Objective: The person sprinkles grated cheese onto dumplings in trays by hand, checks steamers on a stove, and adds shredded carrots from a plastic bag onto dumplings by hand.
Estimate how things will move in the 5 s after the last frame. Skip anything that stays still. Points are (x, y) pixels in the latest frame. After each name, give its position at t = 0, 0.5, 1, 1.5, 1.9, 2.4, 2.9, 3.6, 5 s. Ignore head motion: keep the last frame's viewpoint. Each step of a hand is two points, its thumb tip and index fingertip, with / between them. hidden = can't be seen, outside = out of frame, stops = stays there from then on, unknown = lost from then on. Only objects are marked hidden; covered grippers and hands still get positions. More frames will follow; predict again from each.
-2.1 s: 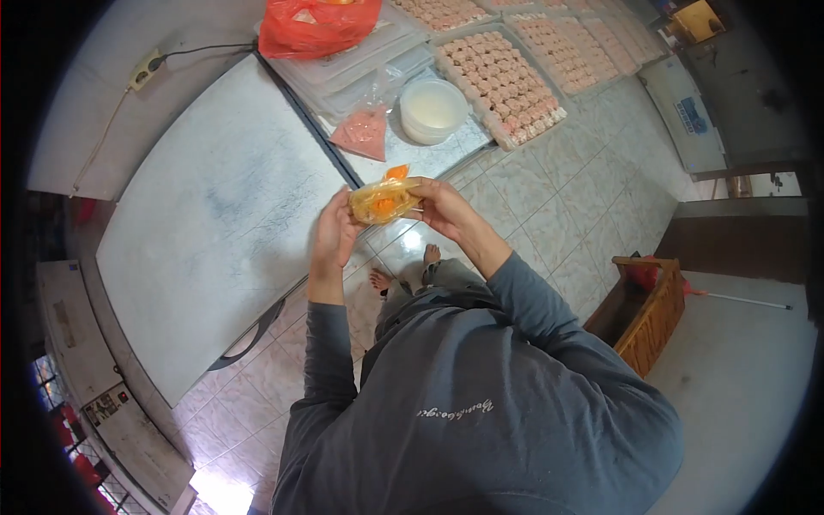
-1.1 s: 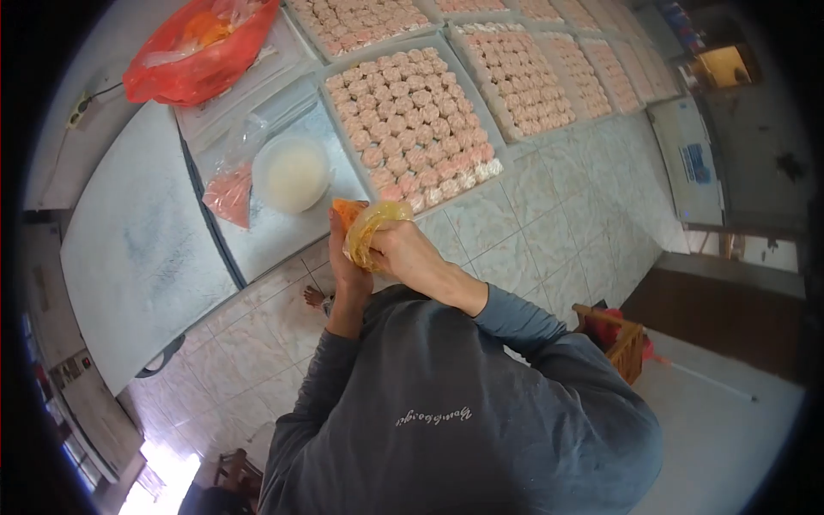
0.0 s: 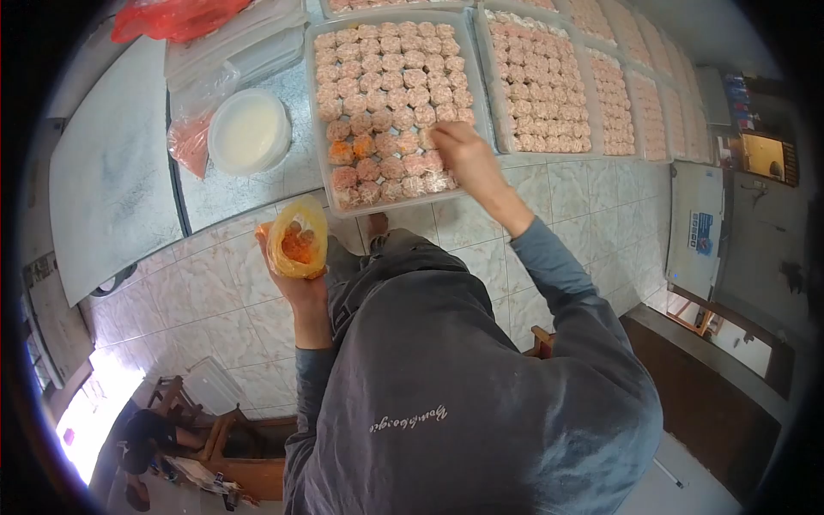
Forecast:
yellow plastic bag of shredded carrot: (297, 239) (288, 228) (295, 254) (323, 192) (331, 196) (322, 191) (313, 193) (301, 195) (317, 198)
left hand: (258, 241)/(277, 221) (259, 228)/(281, 208) (257, 237)/(314, 228) (283, 169)/(334, 166) (286, 157)/(331, 156) (279, 165)/(310, 162) unknown
right hand: (444, 149)/(437, 134) (386, 144)/(387, 142) (412, 142)/(408, 138) (335, 211)/(333, 204) (332, 221)/(336, 219) (435, 139)/(433, 131) (455, 109)/(455, 107) (392, 114)/(390, 115) (317, 220)/(322, 220)

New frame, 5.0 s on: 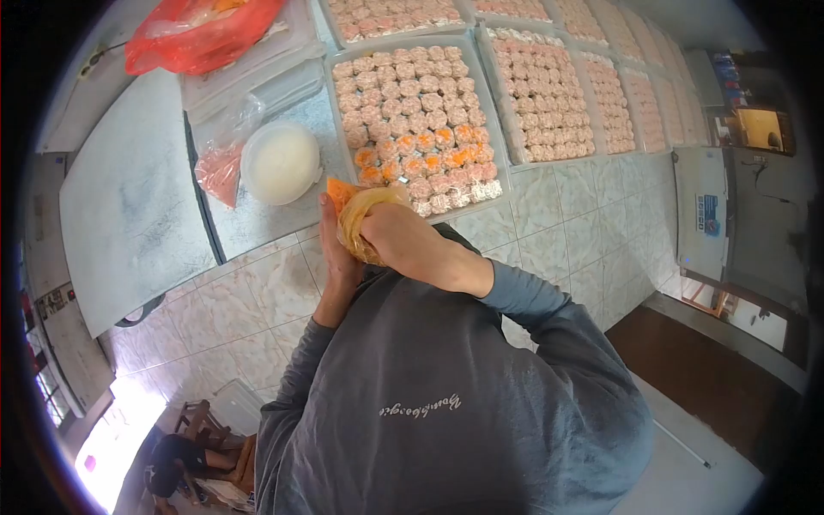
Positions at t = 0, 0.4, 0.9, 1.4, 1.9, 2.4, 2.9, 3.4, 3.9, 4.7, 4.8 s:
yellow plastic bag of shredded carrot: (359, 221) (351, 211) (337, 211) (340, 218) (330, 262) (355, 273) (408, 257) (513, 228) (570, 226) (551, 184) (553, 187)
left hand: (318, 198)/(357, 189) (312, 186)/(346, 182) (295, 197)/(318, 189) (296, 199)/(320, 192) (289, 249)/(317, 239) (315, 259)/(338, 250) (369, 259)/(378, 232) (485, 248)/(509, 220) (547, 221)/(556, 198) (534, 194)/(526, 172) (535, 201)/(528, 180)
right hand: (366, 242)/(369, 241) (360, 215)/(361, 214) (405, 128)/(402, 124) (426, 114)/(423, 113) (399, 129)/(400, 131) (378, 133)/(376, 132) (469, 120)/(461, 116) (580, 195)/(575, 187) (584, 243)/(584, 238) (591, 121)/(581, 118) (557, 80)/(549, 77)

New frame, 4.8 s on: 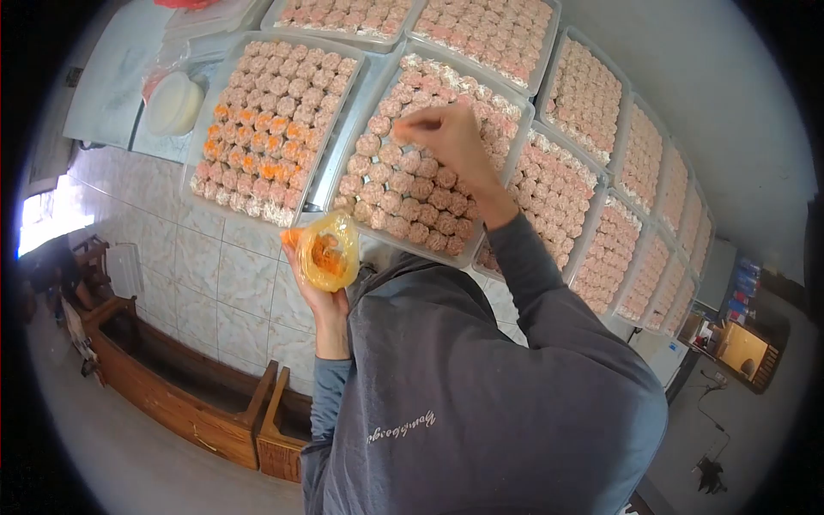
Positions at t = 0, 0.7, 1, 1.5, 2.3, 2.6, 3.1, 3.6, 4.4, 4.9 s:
yellow plastic bag of shredded carrot: (327, 252) (332, 249) (311, 273) (334, 241) (336, 197) (342, 200) (345, 218) (342, 229) (326, 205) (309, 223)
left hand: (279, 250)/(304, 228) (289, 242)/(320, 222) (267, 265)/(298, 245) (296, 220)/(337, 211) (297, 170)/(329, 172) (300, 170)/(335, 168) (306, 191)/(337, 191) (290, 201)/(341, 197) (286, 169)/(322, 168) (271, 199)/(303, 192)
right hand: (401, 132)/(400, 125) (505, 148)/(503, 141) (455, 113)/(458, 110) (342, 278)/(341, 272) (392, 105)/(394, 105) (483, 156)/(482, 151) (442, 124)/(444, 121) (417, 113)/(417, 109) (342, 202)/(347, 203) (439, 159)/(436, 153)

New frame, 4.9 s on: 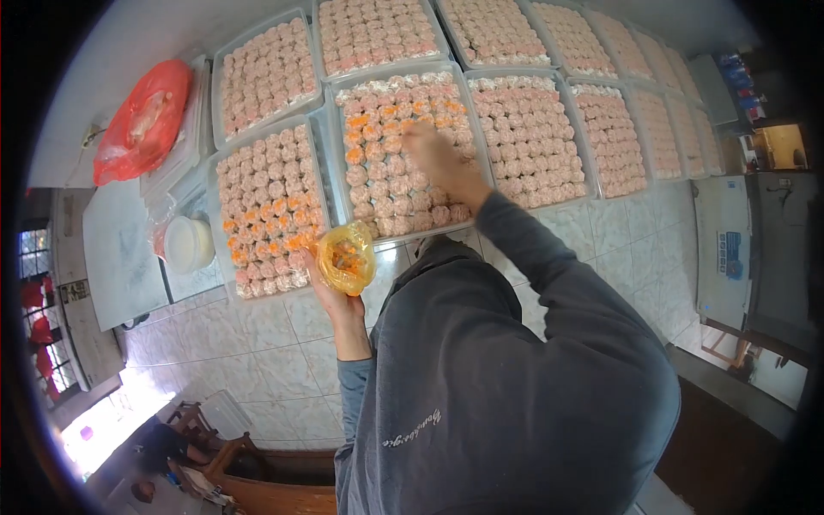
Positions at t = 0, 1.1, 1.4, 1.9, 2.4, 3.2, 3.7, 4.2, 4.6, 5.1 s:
yellow plastic bag of shredded carrot: (345, 257) (334, 268) (361, 178) (364, 170) (330, 161) (323, 95) (327, 91) (325, 94) (320, 99) (332, 90)
left hand: (303, 256)/(326, 237) (290, 267)/(324, 242) (324, 158)/(364, 157) (325, 145)/(356, 145) (282, 146)/(325, 127) (284, 92)/(309, 85) (288, 83)/(310, 80) (286, 88)/(312, 83) (280, 93)/(305, 87) (304, 71)/(332, 68)
right hand: (412, 148)/(407, 145) (343, 256)/(338, 250) (368, 196)/(369, 195) (459, 133)/(456, 130) (329, 179)/(325, 169) (334, 27)/(335, 24) (376, 23)/(370, 22) (373, 12)/(373, 14) (348, 16)/(349, 15) (334, 86)/(337, 88)

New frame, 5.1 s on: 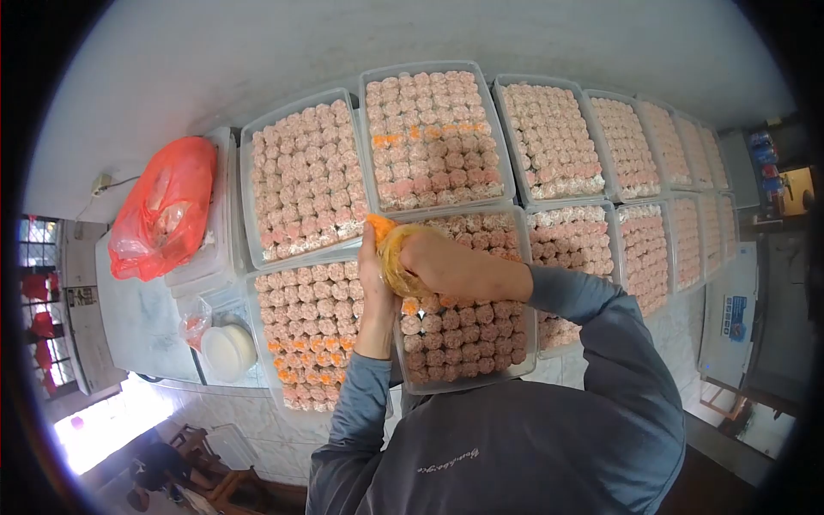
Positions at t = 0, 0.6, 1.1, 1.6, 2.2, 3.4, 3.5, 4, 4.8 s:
yellow plastic bag of shredded carrot: (398, 256) (386, 241) (396, 241) (404, 249) (379, 247) (320, 311) (303, 335) (264, 375) (253, 317)
left hand: (364, 225)/(396, 221) (344, 226)/(367, 215) (352, 224)/(376, 215) (366, 230)/(399, 220) (341, 230)/(369, 219) (281, 316)/(311, 291) (260, 339)/(289, 316) (228, 345)/(258, 341) (223, 305)/(241, 295)
right hand: (408, 277)/(410, 273) (391, 156)/(385, 154) (450, 142)/(450, 138) (423, 261)/(420, 255) (386, 224)/(394, 224) (416, 170)/(416, 167) (408, 176)/(406, 169) (273, 400)/(271, 392) (250, 192)/(252, 189)

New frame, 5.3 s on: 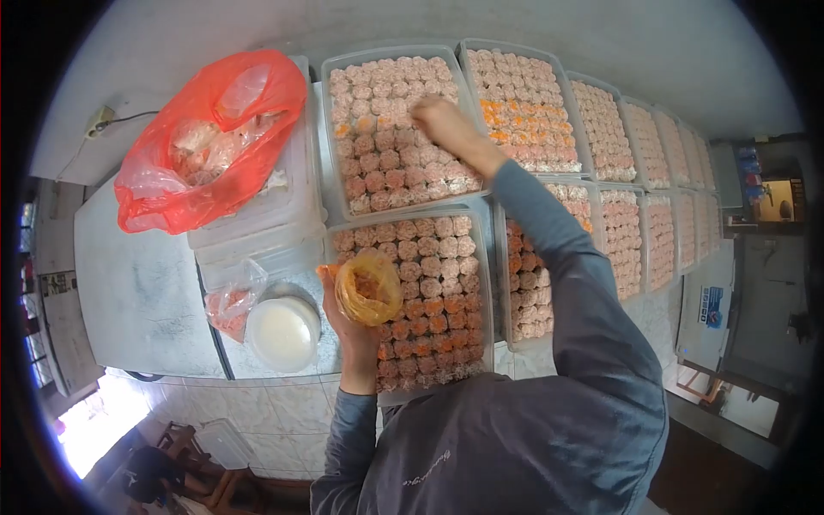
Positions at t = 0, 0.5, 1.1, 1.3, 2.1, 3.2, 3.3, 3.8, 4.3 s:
yellow plastic bag of shredded carrot: (368, 288) (386, 288) (355, 303) (388, 301) (379, 307) (351, 275) (353, 268) (338, 299) (378, 292)
left hand: (322, 274)/(350, 259) (342, 269)/(366, 257) (299, 293)/(334, 268) (344, 273)/(386, 256) (334, 276)/(362, 263) (324, 269)/(345, 249) (331, 268)/(355, 246) (314, 297)/(340, 263) (343, 259)/(377, 246)
right hand: (418, 121)/(417, 117) (403, 114)/(404, 115) (413, 209)/(404, 198) (404, 320)/(398, 315) (388, 346)/(384, 340) (464, 137)/(462, 136) (458, 136)/(458, 136) (386, 138)/(387, 139) (388, 314)/(394, 312)

